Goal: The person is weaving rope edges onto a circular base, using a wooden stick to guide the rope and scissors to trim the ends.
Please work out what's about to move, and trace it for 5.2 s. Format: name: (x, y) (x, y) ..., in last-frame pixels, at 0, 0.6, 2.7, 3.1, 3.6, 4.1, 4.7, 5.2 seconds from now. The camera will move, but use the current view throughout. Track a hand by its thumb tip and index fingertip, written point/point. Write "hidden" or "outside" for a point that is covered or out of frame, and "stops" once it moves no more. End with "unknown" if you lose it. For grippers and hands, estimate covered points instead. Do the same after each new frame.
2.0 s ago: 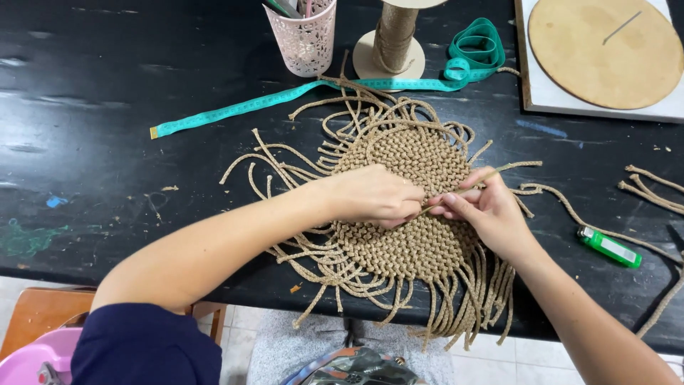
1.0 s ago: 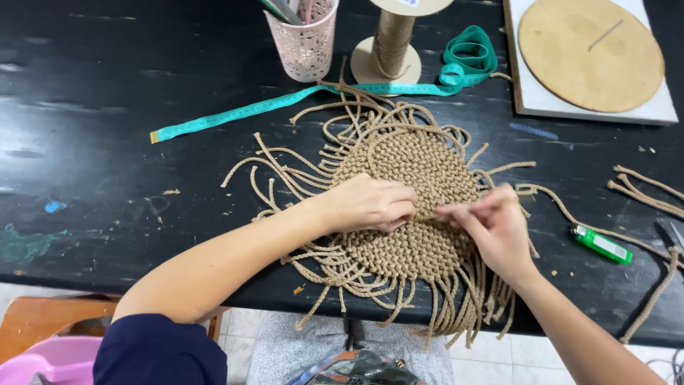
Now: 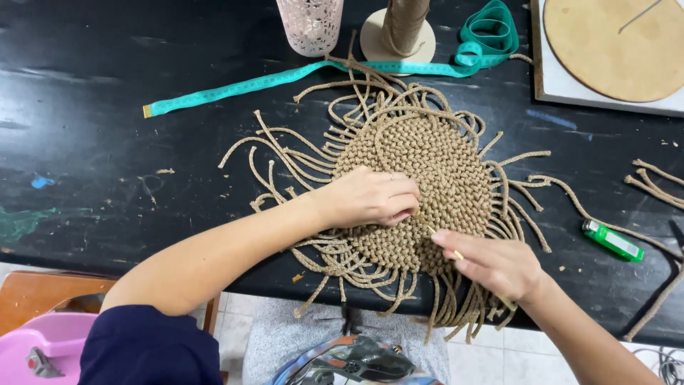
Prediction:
thin wooden stick: (468, 264) (527, 198) (592, 266) stops
teal-handled scissors: hidden hidden hidden (540, 235) (462, 202) (453, 195) (451, 195) (443, 194)
right hand: (472, 236)/(456, 226) (505, 198)/(527, 201) unknown

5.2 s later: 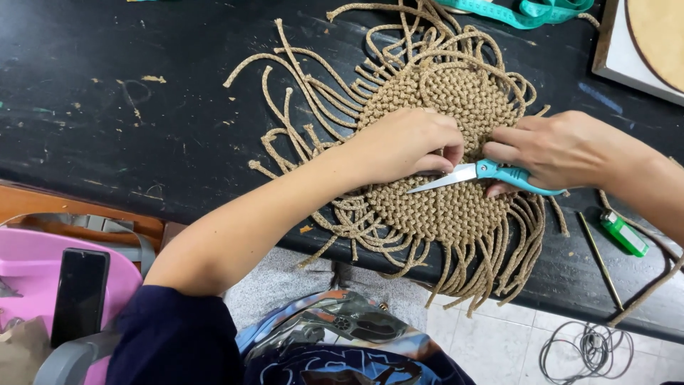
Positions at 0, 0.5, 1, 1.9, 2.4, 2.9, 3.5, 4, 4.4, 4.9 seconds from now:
teal-handled scissors: (485, 169) (485, 169) (483, 171) (523, 173) (605, 202) (683, 231) outside stops
left hand: (454, 174)/(448, 168) (451, 173)/(447, 167) (452, 174)/(446, 168) (444, 158)/(443, 156) (255, 44)/(266, 35) (445, 230)/(453, 182) (448, 244)/(461, 177) (436, 307)/(470, 239) (381, 258)/(402, 190) (385, 178)/(405, 173)
right hand: (486, 195)/(499, 154) (488, 188)/(495, 155) (485, 192)/(495, 153) (528, 206)/(547, 165) unknown

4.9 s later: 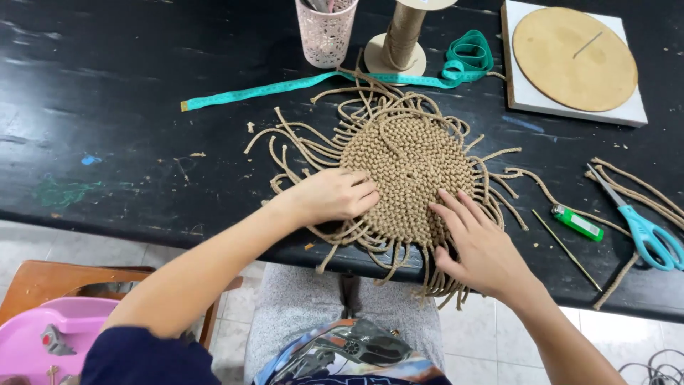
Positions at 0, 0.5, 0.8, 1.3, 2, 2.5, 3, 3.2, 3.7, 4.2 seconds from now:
round woven rope mat with fringe: (407, 178) (442, 176) (397, 191) (396, 203) (396, 204) (396, 202) (396, 200) (395, 198) stops
left hand: (361, 200)/(375, 193) (409, 109)/(423, 91) (361, 143)/(354, 134) (416, 251)/(427, 204) (403, 256)/(421, 192) (408, 242)/(426, 185) (392, 142)/(397, 126) (393, 174)/(398, 137) (326, 198)/(330, 166) (293, 234)/(290, 226)
right hand: (436, 252)/(432, 207) (515, 197)/(540, 167) (467, 176)/(480, 149) (427, 201)/(429, 165) (422, 178)/(426, 136) (417, 194)/(423, 145) (440, 229)/(441, 185) (469, 262)/(467, 204) (508, 245)/(495, 234) (494, 242)/(506, 243)

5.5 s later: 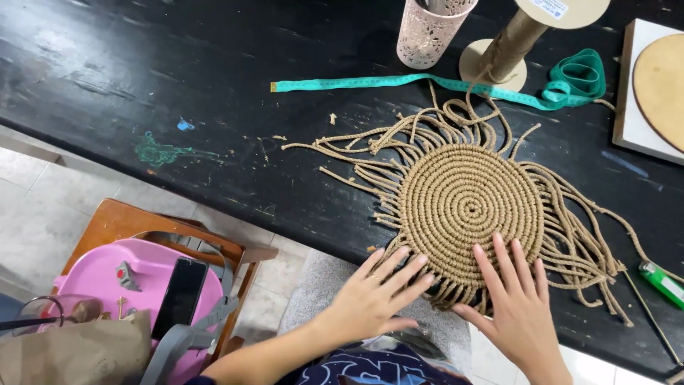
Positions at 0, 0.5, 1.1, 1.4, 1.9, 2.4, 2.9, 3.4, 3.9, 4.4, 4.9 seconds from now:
round woven rope mat with fringe: (471, 211) (474, 211) (471, 212) (473, 211) (474, 211) (475, 210) (474, 208) (491, 215) stops
left hand: (420, 328)/(431, 274) (377, 246)/(377, 243) (425, 195)/(409, 141) (424, 177)/(422, 134) (445, 190)/(440, 141) (431, 222)/(443, 164) (423, 280)/(432, 219) (435, 248)/(425, 196) (405, 185)/(405, 175) (413, 186)/(407, 184) (419, 180)/(416, 185)
right hand: (452, 310)/(476, 246) (479, 316)/(490, 282) (476, 282)/(488, 248) (479, 280)/(489, 249) (480, 279)/(489, 248) (498, 285)/(511, 259) (499, 282)/(530, 252) (519, 257)/(543, 227) (519, 263)/(538, 237) stops

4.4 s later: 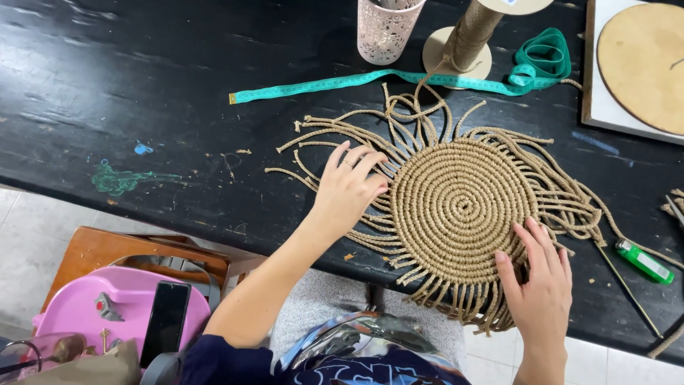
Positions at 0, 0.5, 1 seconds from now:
left hand: (386, 187)/(380, 187) (391, 183)/(389, 187) (439, 240)/(431, 173)
right hand: (501, 254)/(516, 228) (502, 254)/(516, 228) (466, 244)/(504, 196)

